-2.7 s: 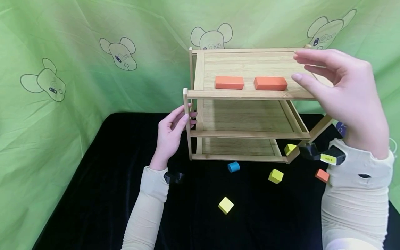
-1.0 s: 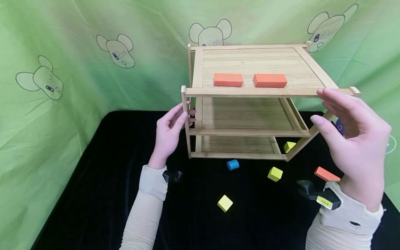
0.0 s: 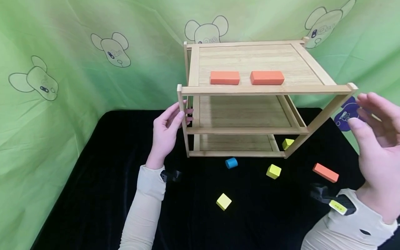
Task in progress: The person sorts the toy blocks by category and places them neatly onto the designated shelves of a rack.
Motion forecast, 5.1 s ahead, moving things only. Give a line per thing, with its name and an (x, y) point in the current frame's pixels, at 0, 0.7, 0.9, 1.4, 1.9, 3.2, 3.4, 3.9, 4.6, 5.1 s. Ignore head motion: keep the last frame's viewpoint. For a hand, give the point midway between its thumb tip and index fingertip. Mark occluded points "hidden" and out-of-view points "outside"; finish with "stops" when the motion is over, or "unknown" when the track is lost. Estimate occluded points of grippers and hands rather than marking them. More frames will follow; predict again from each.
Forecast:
right hand: (370, 109) (382, 106) (381, 105) (382, 106) (362, 118) (339, 155) (337, 158) (334, 167) unknown

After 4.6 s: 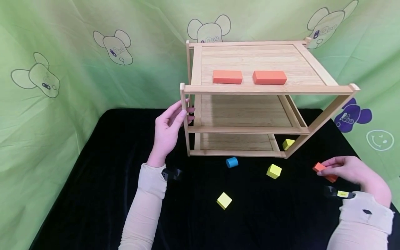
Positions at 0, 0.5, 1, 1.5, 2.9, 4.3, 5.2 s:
orange rectangular block: (325, 169) (325, 167) (325, 163) (328, 159) (338, 141) (348, 133) (330, 134)

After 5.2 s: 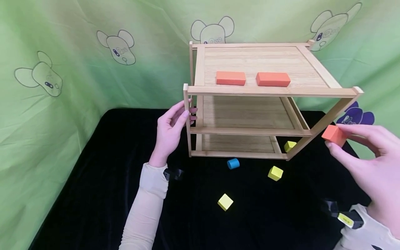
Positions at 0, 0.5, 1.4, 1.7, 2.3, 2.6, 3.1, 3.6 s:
orange rectangular block: (334, 136) (331, 127) (329, 96) (326, 84) (316, 72) (311, 72) (310, 79) (311, 80)
right hand: (346, 134) (340, 125) (338, 91) (336, 81) (323, 72) (319, 75) (320, 79) (321, 78)

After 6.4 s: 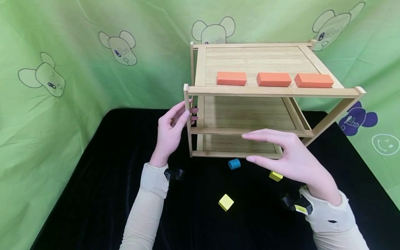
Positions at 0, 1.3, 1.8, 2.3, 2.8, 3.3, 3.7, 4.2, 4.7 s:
yellow cube: (226, 202) (226, 202) (226, 202) (226, 203) (225, 203) (224, 199) (223, 194) (221, 185) (219, 178)
right hand: (258, 149) (234, 181) (236, 196) (239, 201) (238, 201) (237, 198) (237, 194) (235, 185) (233, 178)

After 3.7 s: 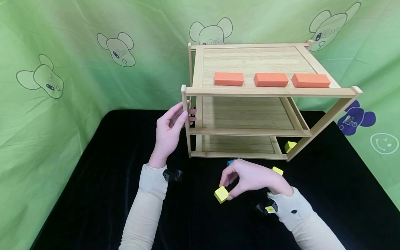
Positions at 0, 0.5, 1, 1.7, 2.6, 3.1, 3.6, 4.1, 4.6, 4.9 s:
yellow cube: (221, 194) (219, 185) (217, 179) (218, 170) (225, 161) (230, 149) (231, 142) (229, 138) (228, 130) (226, 127)
right hand: (235, 194) (233, 186) (232, 178) (232, 170) (240, 161) (247, 151) (247, 144) (245, 139) (245, 131) (242, 128)

